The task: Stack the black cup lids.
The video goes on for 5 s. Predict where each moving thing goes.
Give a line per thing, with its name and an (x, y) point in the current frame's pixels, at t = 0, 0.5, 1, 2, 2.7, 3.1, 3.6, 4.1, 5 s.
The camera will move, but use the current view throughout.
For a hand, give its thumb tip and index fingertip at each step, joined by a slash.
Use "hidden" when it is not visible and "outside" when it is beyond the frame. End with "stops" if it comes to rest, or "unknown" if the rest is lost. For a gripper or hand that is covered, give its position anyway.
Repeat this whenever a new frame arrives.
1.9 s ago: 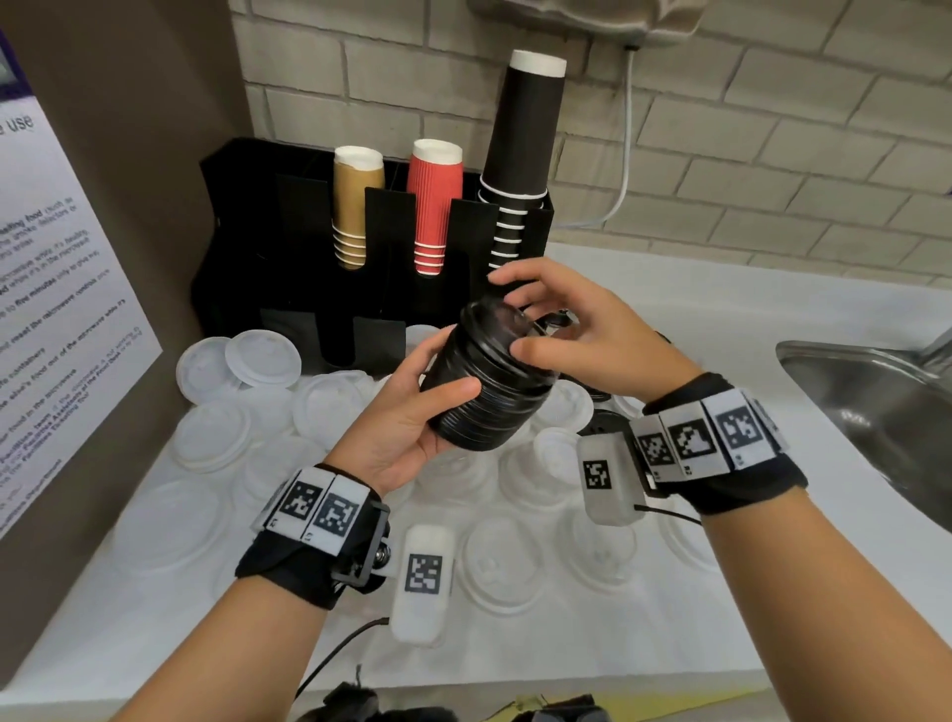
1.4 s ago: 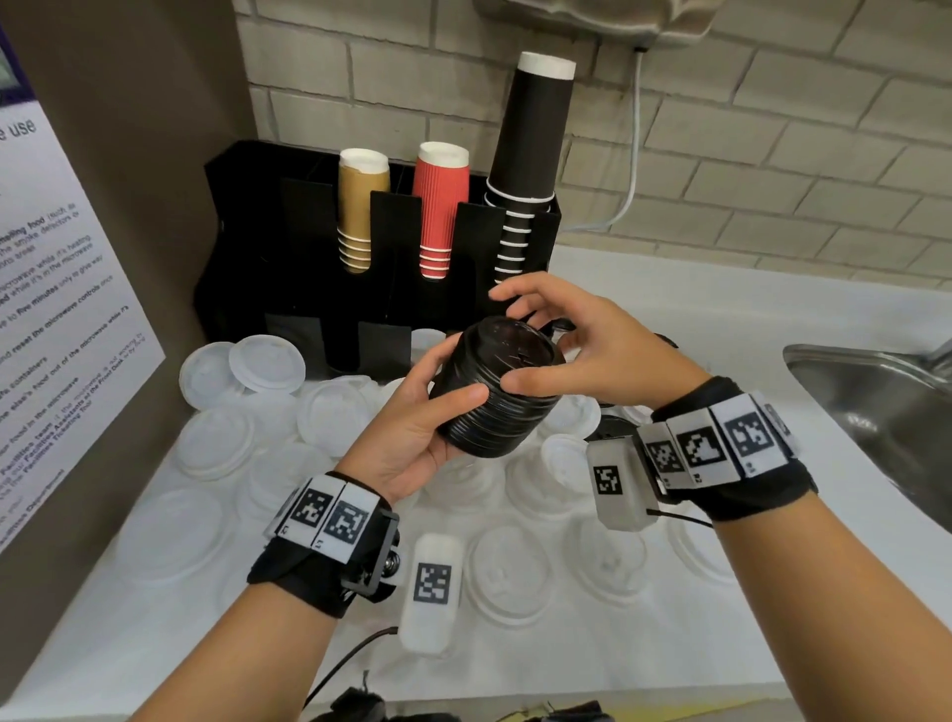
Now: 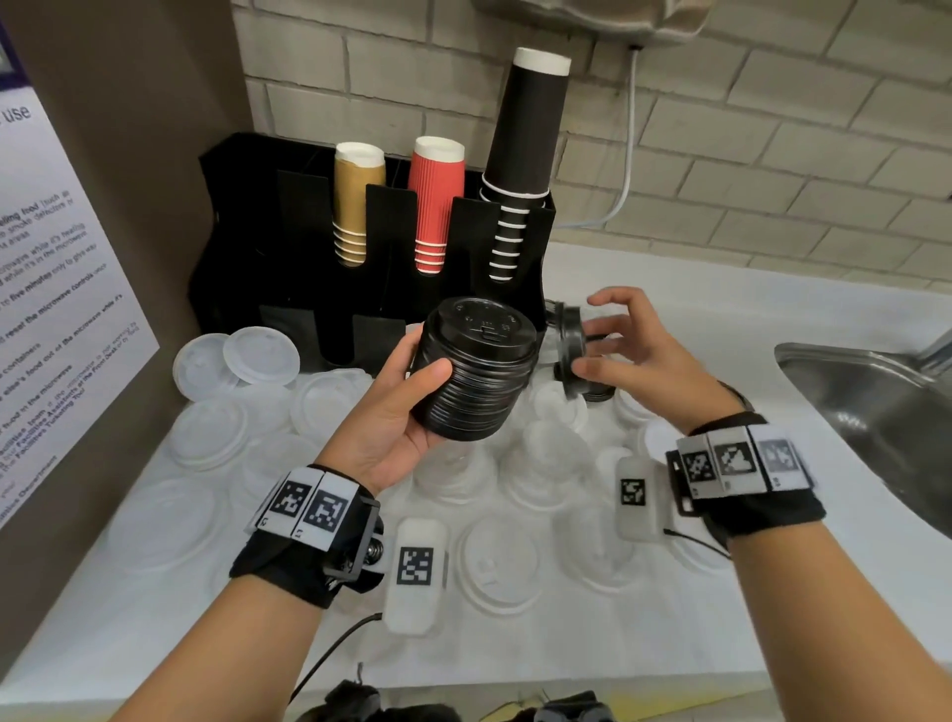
stack of black cup lids: (476, 368) (498, 389) (502, 385) (503, 370) (525, 387) (515, 376) (466, 342) stops
black cup lid: (576, 353) (531, 342) (535, 342) hidden hidden hidden hidden hidden hidden
black cup lid: hidden hidden hidden (736, 487) (568, 343) (549, 334) hidden hidden hidden
left hand: (446, 365)/(456, 327) (484, 386)/(485, 333) (487, 383)/(483, 330) (479, 366)/(483, 325) (511, 382)/(515, 327) (493, 370)/(497, 323) (439, 340)/(447, 300) (449, 342)/(450, 304) (448, 348)/(451, 309)
right hand: (569, 367)/(589, 306) (537, 363)/(516, 311) (559, 355)/(560, 306) (694, 477)/(746, 450) (549, 369)/(550, 309) (518, 373)/(535, 312) (687, 414)/(689, 399) (694, 430)/(698, 419) (650, 433)/(668, 398)

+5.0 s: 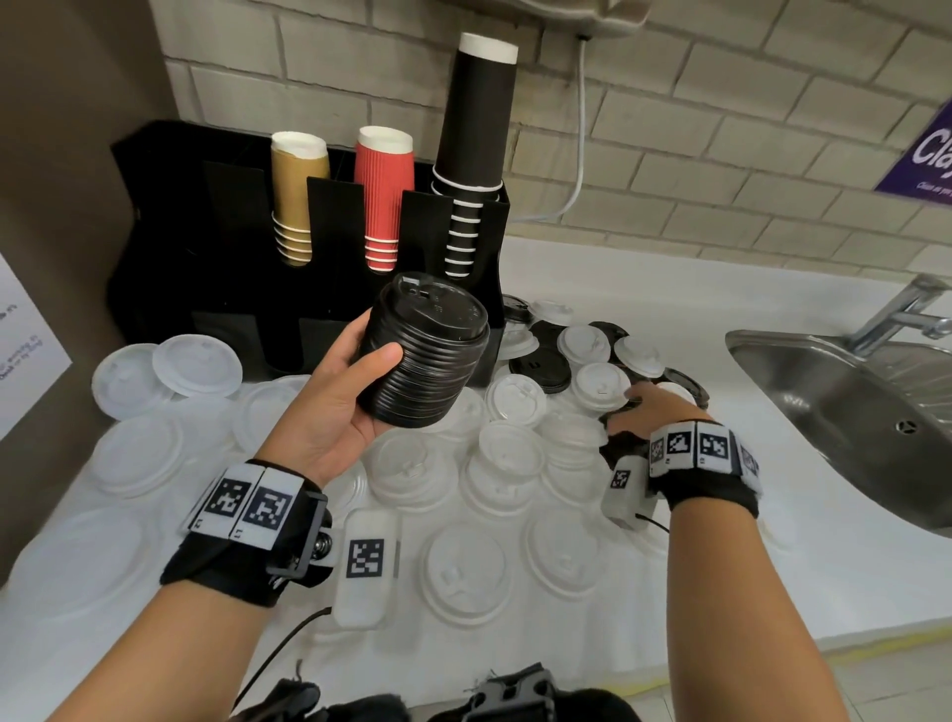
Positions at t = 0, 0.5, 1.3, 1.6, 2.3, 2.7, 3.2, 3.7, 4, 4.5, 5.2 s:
stack of black cup lids: (421, 350) (425, 344) (421, 365) (408, 367) (391, 335) (414, 327) (435, 331) (461, 342) (469, 361) (462, 357) (394, 321)
black cup lid: (623, 436) (622, 429) (452, 311) (435, 316) hidden hidden hidden hidden hidden hidden hidden
black cup lid: (725, 456) (725, 456) (725, 456) (725, 456) hidden hidden (700, 443) (602, 313) (507, 306) (488, 298) hidden
left hand: (398, 352)/(403, 309) (399, 343)/(403, 303) (397, 368)/(405, 310) (384, 367)/(392, 312) (362, 338)/(372, 299) (387, 327)/(390, 289) (408, 333)/(412, 295) (438, 347)/(434, 305) (451, 364)/(451, 310) (441, 356)/(438, 305) (367, 326)/(363, 287)
right hand: (611, 426)/(627, 390) (617, 434)/(634, 403) (464, 326)/(454, 291) (437, 337)/(426, 303) (703, 373)/(717, 389) (697, 464)/(702, 452) (702, 440)/(703, 445) (602, 286)/(567, 261) (493, 295)/(459, 265) (465, 284)/(459, 239) (521, 359)/(527, 340)

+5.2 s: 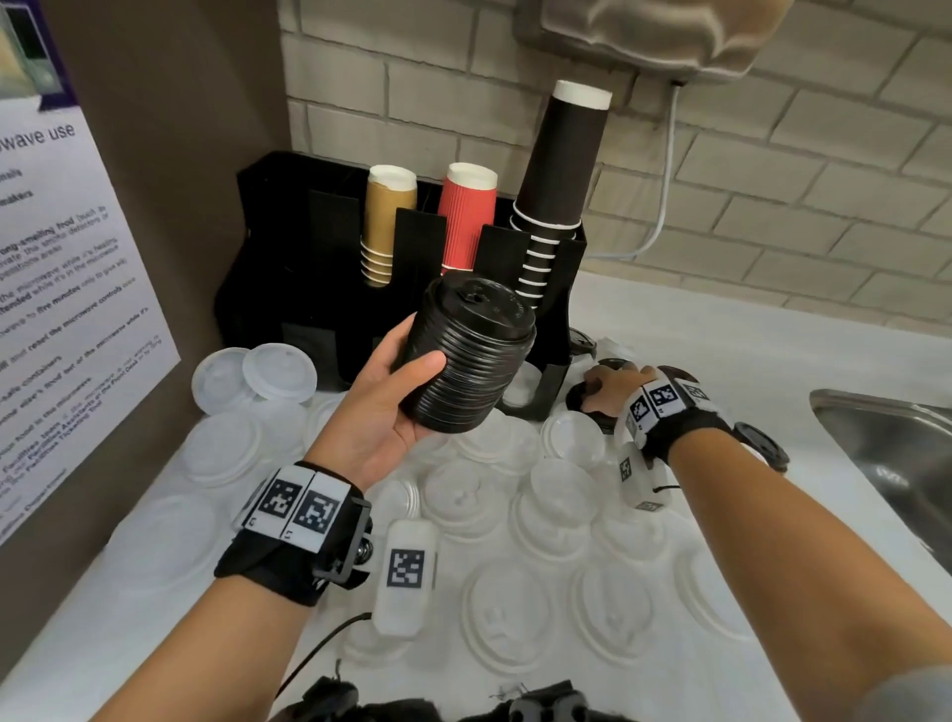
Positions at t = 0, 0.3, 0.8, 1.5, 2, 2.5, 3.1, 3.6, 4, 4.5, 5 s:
stack of black cup lids: (466, 353) (457, 341) (469, 355) (508, 393) (476, 355) (487, 359) (503, 359) (510, 374) (520, 384) (526, 371) (487, 318)
black cup lid: (591, 402) (587, 400) (580, 317) (541, 341) hidden hidden hidden hidden hidden hidden hidden
black cup lid: (691, 437) (691, 437) (691, 437) (691, 437) (691, 437) (681, 425) (683, 395) (584, 312) (576, 321) (567, 316) hidden
left hand: (441, 357)/(439, 316) (428, 345)/(429, 306) (448, 357)/(443, 320) (491, 394)/(486, 343) (446, 365)/(448, 326) (459, 369)/(460, 328) (479, 367)/(475, 326) (485, 381)/(486, 332) (493, 391)/(499, 343) (499, 380)/(499, 335) (458, 328)/(462, 291)
right hand: (583, 398)/(590, 378) (569, 398)/(588, 368) (578, 324)/(591, 278) (536, 361)/(533, 292) (679, 393)/(671, 395) (665, 426)/(675, 401) (665, 372)/(681, 360) (573, 318)/(570, 270) (558, 350)/(551, 279) (570, 333)/(585, 260) (743, 398)/(743, 399)

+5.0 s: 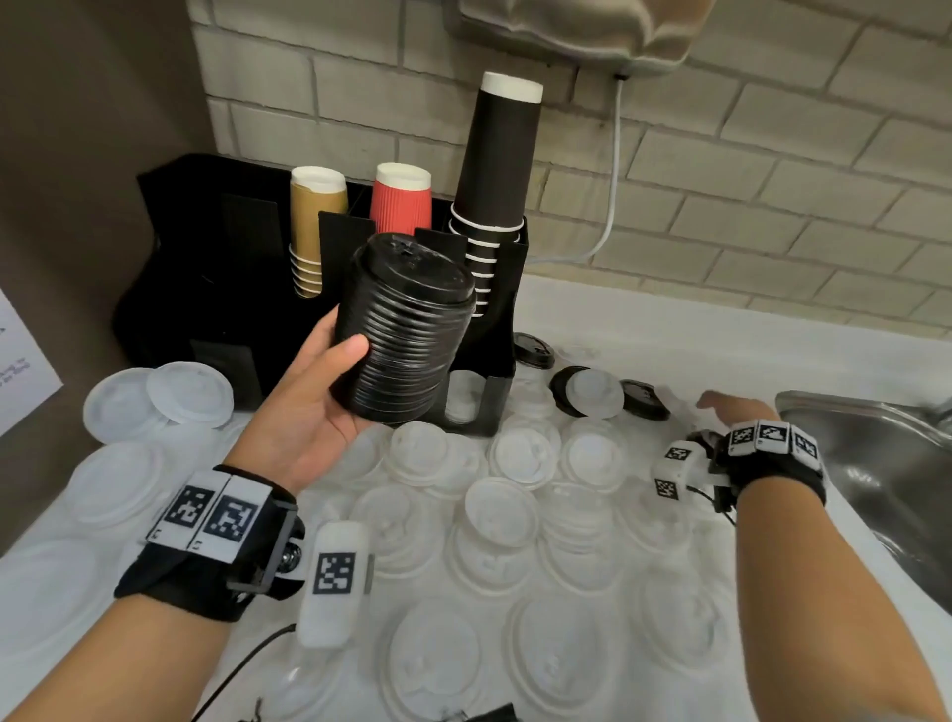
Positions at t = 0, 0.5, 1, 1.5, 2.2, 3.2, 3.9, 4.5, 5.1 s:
stack of black cup lids: (403, 329) (400, 333) (422, 345) (439, 383) (434, 368) (421, 362) (413, 357) (400, 351) (408, 366)
black cup lid: (706, 443) (704, 434) (631, 317) (469, 324) hidden hidden hidden hidden hidden
black cup lid: (571, 390) (571, 390) (571, 390) (571, 390) (571, 390) (569, 387) (575, 388) (573, 373) (443, 298)
left hand: (363, 342)/(379, 300) (363, 349)/(376, 308) (385, 343)/(395, 311) (405, 395)/(408, 344) (393, 379)/(404, 343) (379, 369)/(393, 336) (366, 365)/(381, 330) (359, 358)/(371, 325) (367, 374)/(378, 339)
right hand: (699, 406)/(700, 406) (695, 424)/(700, 436) (651, 292)/(629, 288) (481, 340)/(469, 290) (607, 285)/(599, 286) (566, 390)/(559, 365) (573, 378)/(565, 359) (578, 360)/(570, 357) (431, 274)/(407, 252)

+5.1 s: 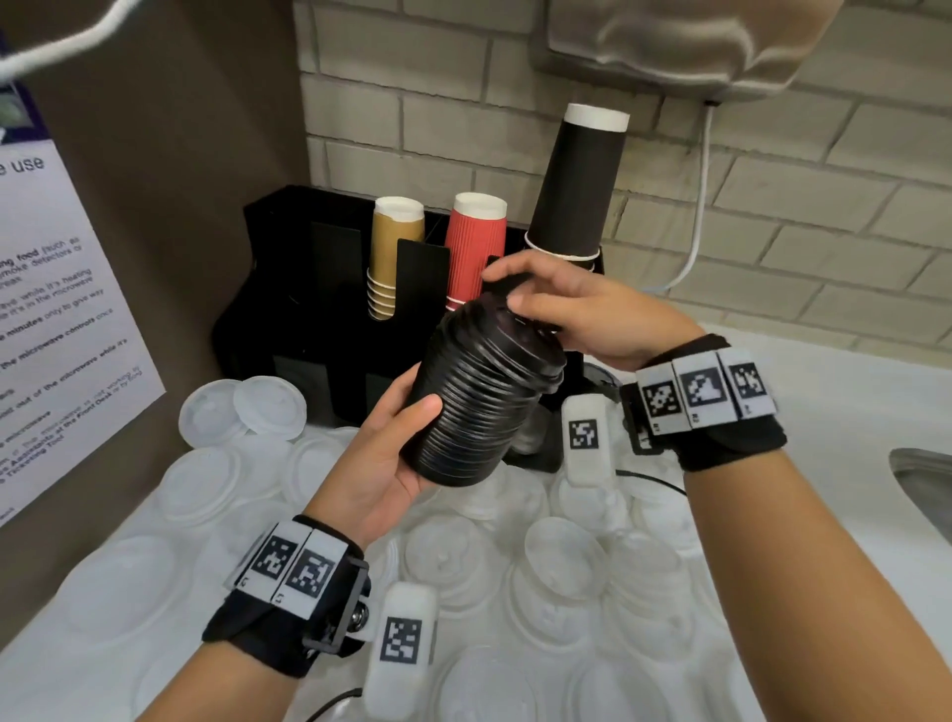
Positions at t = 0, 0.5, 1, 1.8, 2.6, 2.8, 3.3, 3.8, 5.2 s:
stack of black cup lids: (478, 396) (471, 392) (485, 395) (497, 392) (491, 380) (467, 351) (457, 331) (463, 336) (514, 381)
black cup lid: (518, 329) (496, 321) (518, 334) (528, 328) (513, 318) hidden hidden hidden hidden
black cup lid: (600, 382) (600, 382) (600, 382) (600, 382) (600, 382) (600, 382) (599, 392) (625, 341) hidden
left hand: (438, 402)/(447, 366) (436, 399)/(448, 366) (451, 394)/(463, 363) (461, 394)/(472, 364) (457, 391)/(465, 354) (425, 359)/(443, 330) (413, 341)/(428, 314) (423, 344)/(432, 317) (473, 382)/(491, 357)
right hand: (507, 303)/(484, 281) (497, 346)/(463, 278) (510, 368)/(473, 294) (521, 377)/(489, 291) (553, 309)/(527, 248) (642, 263)/(640, 267) (600, 401)/(586, 379) (611, 308)/(640, 321) (691, 410)/(711, 430)

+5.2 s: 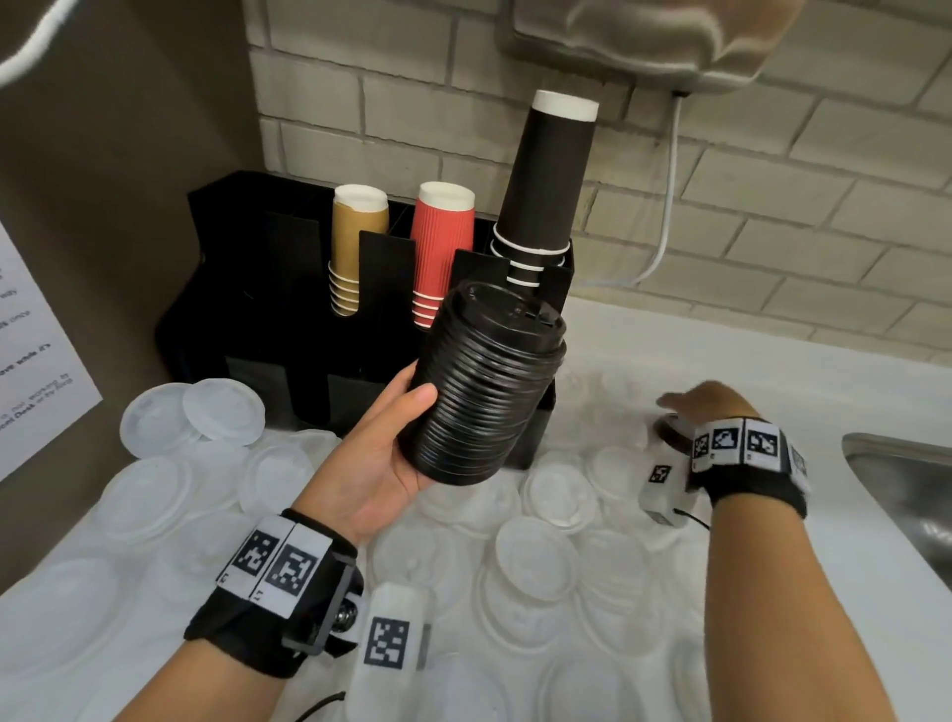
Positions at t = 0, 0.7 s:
right hand: (659, 403)/(678, 422) (664, 433)/(684, 431)

